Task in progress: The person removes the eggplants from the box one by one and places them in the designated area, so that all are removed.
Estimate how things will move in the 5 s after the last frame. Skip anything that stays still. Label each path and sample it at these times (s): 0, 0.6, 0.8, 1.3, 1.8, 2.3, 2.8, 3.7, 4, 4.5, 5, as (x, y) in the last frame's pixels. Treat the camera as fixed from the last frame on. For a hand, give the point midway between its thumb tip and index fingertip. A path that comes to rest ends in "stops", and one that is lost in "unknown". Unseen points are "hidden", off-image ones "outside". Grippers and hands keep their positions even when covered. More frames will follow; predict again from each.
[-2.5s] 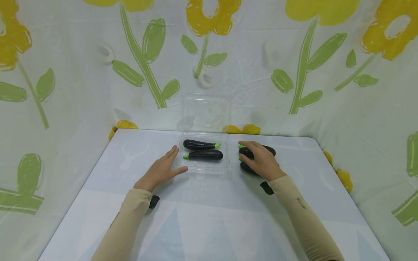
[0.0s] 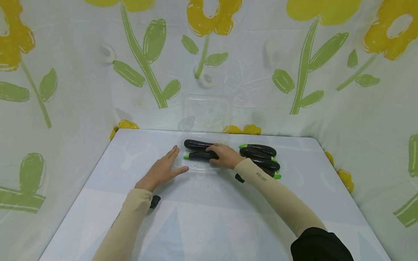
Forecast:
dark purple eggplant with green stem: (204, 155) (204, 156) (204, 157) (204, 155) (201, 153) (207, 149) (219, 148) (242, 152) (252, 158) (258, 164) (260, 172)
right hand: (206, 156) (206, 157) (206, 158) (207, 157) (205, 155) (211, 151) (224, 151) (247, 156) (255, 161) (263, 168) (266, 174)

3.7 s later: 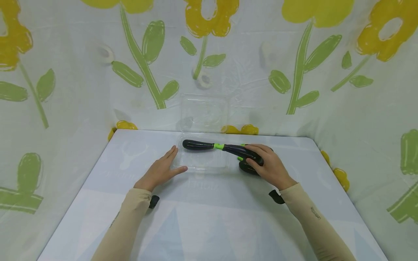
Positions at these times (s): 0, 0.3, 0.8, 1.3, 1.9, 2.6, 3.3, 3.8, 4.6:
dark purple eggplant with green stem: (240, 151) (250, 157) (256, 163) (258, 171) (260, 176) (260, 180) (260, 180) (253, 179) (253, 179)
right hand: (245, 155) (253, 160) (260, 167) (263, 173) (266, 178) (266, 182) (265, 177) (259, 170) (238, 157)

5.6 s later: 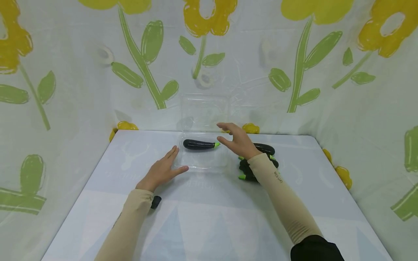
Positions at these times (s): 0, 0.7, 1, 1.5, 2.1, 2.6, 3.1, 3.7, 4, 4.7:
right hand: (216, 132) (200, 122) (197, 127) (193, 138) (192, 143) (192, 146) (193, 150) (193, 151) (193, 151) (189, 145)

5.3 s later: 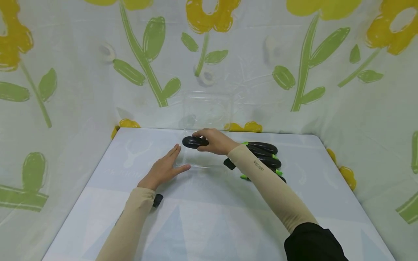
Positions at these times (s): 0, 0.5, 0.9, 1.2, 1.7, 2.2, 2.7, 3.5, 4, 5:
dark purple eggplant with green stem: (201, 144) (208, 145) (220, 146) (230, 151) (246, 160) (257, 167) (261, 181) (262, 188) stops
right hand: (193, 143) (199, 145) (211, 147) (221, 152) (237, 161) (250, 169) (254, 182) (253, 188) (254, 188) (287, 149)

